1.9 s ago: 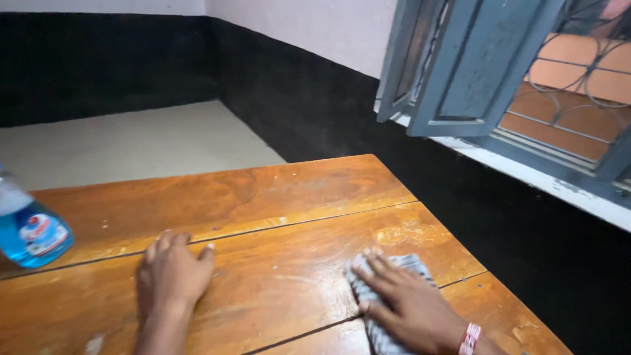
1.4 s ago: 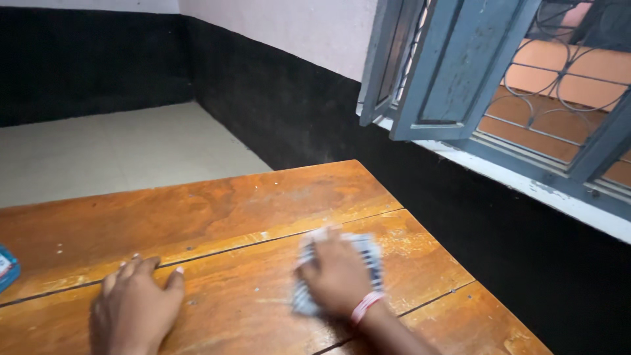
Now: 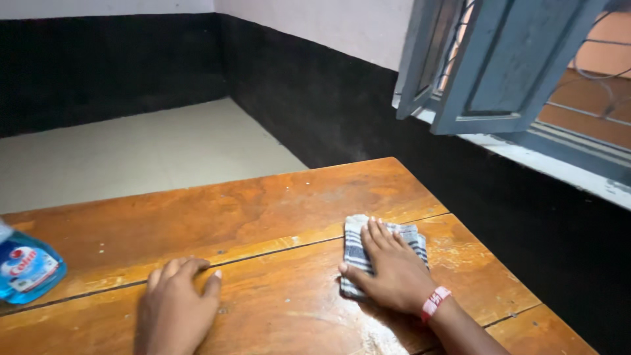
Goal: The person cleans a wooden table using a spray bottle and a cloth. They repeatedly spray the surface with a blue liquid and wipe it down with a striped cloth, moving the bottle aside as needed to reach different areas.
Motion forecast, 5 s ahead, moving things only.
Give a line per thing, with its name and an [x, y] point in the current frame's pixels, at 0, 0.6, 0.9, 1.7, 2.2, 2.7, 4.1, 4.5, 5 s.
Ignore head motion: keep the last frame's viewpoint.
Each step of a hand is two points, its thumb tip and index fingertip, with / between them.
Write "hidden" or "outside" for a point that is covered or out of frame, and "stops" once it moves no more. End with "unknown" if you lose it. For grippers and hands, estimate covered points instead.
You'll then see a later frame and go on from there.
striped cloth: [384, 258] [330, 278] [342, 290] [234, 265] [299, 263] [226, 275] [261, 214] [328, 274] [290, 212]
left hand: [216, 276]/[202, 265] [232, 256]/[226, 245] [297, 268]/[289, 247] [269, 264]/[235, 239] [332, 254]/[308, 227] [268, 268]/[239, 242] [294, 211]/[270, 190] [359, 278]/[336, 240] [323, 211]/[301, 187]
right hand: [343, 263]/[363, 225] [362, 233]/[342, 236] [394, 226]/[391, 223] [376, 237]/[375, 239] [381, 230]/[378, 234] [380, 229]/[376, 235] [384, 223]/[384, 231] [389, 221]/[387, 226] [395, 219]/[396, 215]

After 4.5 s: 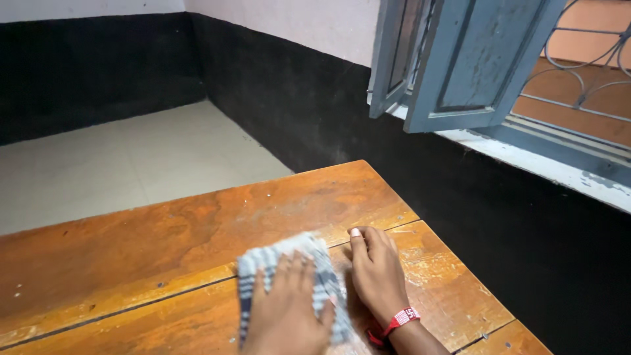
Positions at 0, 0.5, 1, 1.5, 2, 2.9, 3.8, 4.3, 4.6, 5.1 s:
striped cloth: [291, 294] [251, 226] [325, 284] [325, 210] [373, 201] [229, 263] [294, 306] [317, 318] outside outside
left hand: [324, 296]/[301, 254] [286, 224]/[264, 198] [374, 298]/[358, 232] [352, 214]/[339, 190] [401, 212]/[394, 185] [265, 270]/[243, 234] [135, 287]/[140, 288] [125, 286]/[139, 280] [131, 296]/[136, 291] [51, 308]/[64, 307]
right hand: [354, 232]/[353, 236] [360, 230]/[363, 224] [383, 227]/[379, 224] [382, 226]/[381, 222] [370, 231]/[386, 216] [365, 224]/[374, 216] [253, 344]/[246, 300] outside/[265, 303] outside/[229, 353] outside/[203, 351]

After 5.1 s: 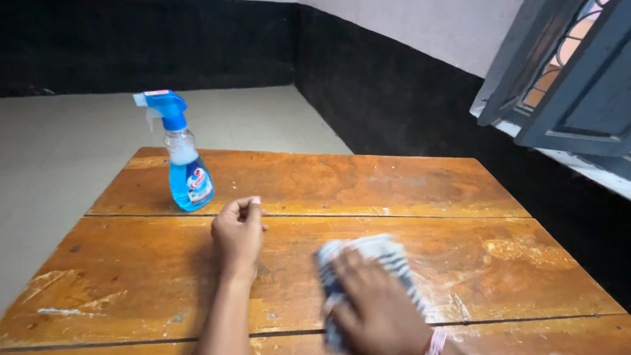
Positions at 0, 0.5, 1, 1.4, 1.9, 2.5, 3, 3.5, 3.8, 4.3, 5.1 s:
striped cloth: [369, 291] [371, 233] [309, 283] [457, 234] [322, 309] [436, 254] [509, 274] [392, 300] [461, 278] [415, 262] [486, 284]
left hand: [258, 199]/[260, 202] [261, 197]/[264, 200] [259, 206]/[263, 199] [275, 206]/[276, 209] [279, 211]/[278, 218] [281, 215]/[281, 219] [281, 215]/[278, 219] [278, 218]/[276, 223] [278, 216]/[277, 220] [265, 214]/[273, 215] [270, 220]/[275, 221]
right hand: [335, 304]/[344, 261] [336, 226]/[347, 194] [278, 311]/[270, 265] [427, 229]/[434, 207] [305, 318]/[292, 293] [402, 242]/[408, 216] [475, 265]/[483, 239] [366, 307]/[361, 259] [438, 274]/[442, 242] [387, 258]/[391, 231] [458, 278]/[461, 266]

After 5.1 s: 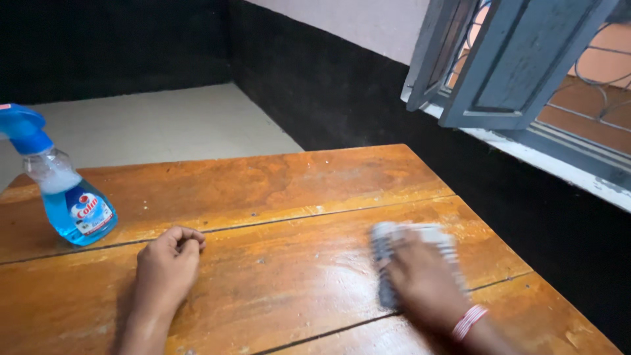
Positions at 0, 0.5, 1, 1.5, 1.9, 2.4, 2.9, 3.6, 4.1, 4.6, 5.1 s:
blue spray bottle: [63, 185] [63, 185] [63, 185] [63, 185] [63, 185] [63, 185] [63, 185] [63, 185] [78, 187] [105, 202] [74, 234]
striped cloth: [417, 266] [428, 250] [259, 313] [365, 221] [339, 289] [409, 280] [480, 291] [374, 277] stops
left hand: [189, 241]/[197, 241] [187, 247]/[196, 248] [190, 247]/[196, 248] [190, 243]/[197, 242] [185, 245]/[195, 244] [188, 245]/[196, 244] [183, 245]/[192, 244] [81, 211]/outside [97, 162]/[48, 148] [131, 186]/[74, 147] [159, 224]/[139, 172]
right hand: [392, 266]/[395, 252] [406, 246]/[409, 220] [233, 348]/[227, 318] [332, 216]/[343, 191] [319, 305]/[311, 258] [391, 285]/[389, 243] [456, 288]/[462, 253] [347, 283]/[346, 238] stops

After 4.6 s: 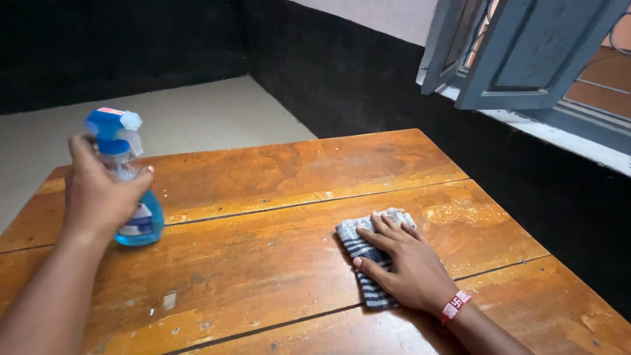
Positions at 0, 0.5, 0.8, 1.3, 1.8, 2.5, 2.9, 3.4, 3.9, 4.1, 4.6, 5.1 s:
blue spray bottle: [126, 187] [100, 215] [101, 220] [78, 216] [171, 200] [235, 177] outside [27, 231] [47, 226] [43, 231] [34, 226] [41, 224]
striped cloth: [382, 257] [379, 257] [382, 258] [384, 255] [473, 248] [516, 264] [511, 260] [302, 309] [382, 231] [435, 212] [188, 292] [241, 219]
left hand: [150, 173]/[97, 137] [176, 208]/[156, 160] [200, 209]/[166, 173] [196, 193]/[151, 171] [275, 185]/[233, 153] [320, 153]/[282, 134] [122, 185]/[58, 174] [74, 182]/outside [69, 189]/outside [58, 193]/outside [54, 193]/outside [62, 194]/[9, 189]
right hand: [357, 261]/[356, 225] [358, 261]/[358, 226] [359, 261]/[360, 226] [361, 259]/[367, 230] [443, 240]/[454, 220] [485, 248]/[502, 230] [476, 243]/[491, 222] [263, 322]/[274, 275] [355, 230]/[365, 207] [406, 202]/[418, 184] [141, 327]/[154, 295] [213, 223]/[222, 196]

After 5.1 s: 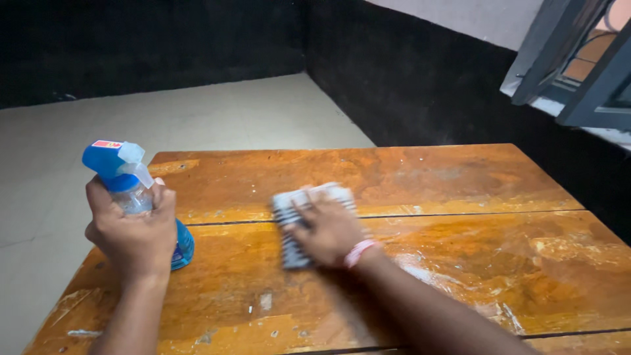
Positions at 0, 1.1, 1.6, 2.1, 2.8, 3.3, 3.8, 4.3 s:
blue spray bottle: [148, 213] [129, 221] [196, 204] [250, 203] [231, 197] [174, 194] [151, 206] [183, 246]
striped cloth: [315, 225] [496, 317] [552, 328] [628, 300] [454, 301] [554, 247] [402, 295] [400, 286]
left hand: [163, 183]/[120, 174] [145, 188]/[117, 194] [223, 196]/[193, 176] [263, 176]/[234, 160] [254, 198]/[201, 176] [209, 215]/[173, 210] [180, 222]/[174, 238] [231, 181]/[193, 178]
right hand: [290, 227]/[296, 198] [490, 330]/[479, 300] [514, 325]/[522, 281] [590, 283]/[610, 252] [429, 305]/[418, 254] [518, 228]/[540, 211] [364, 300]/[371, 253] [437, 252]/[383, 250]

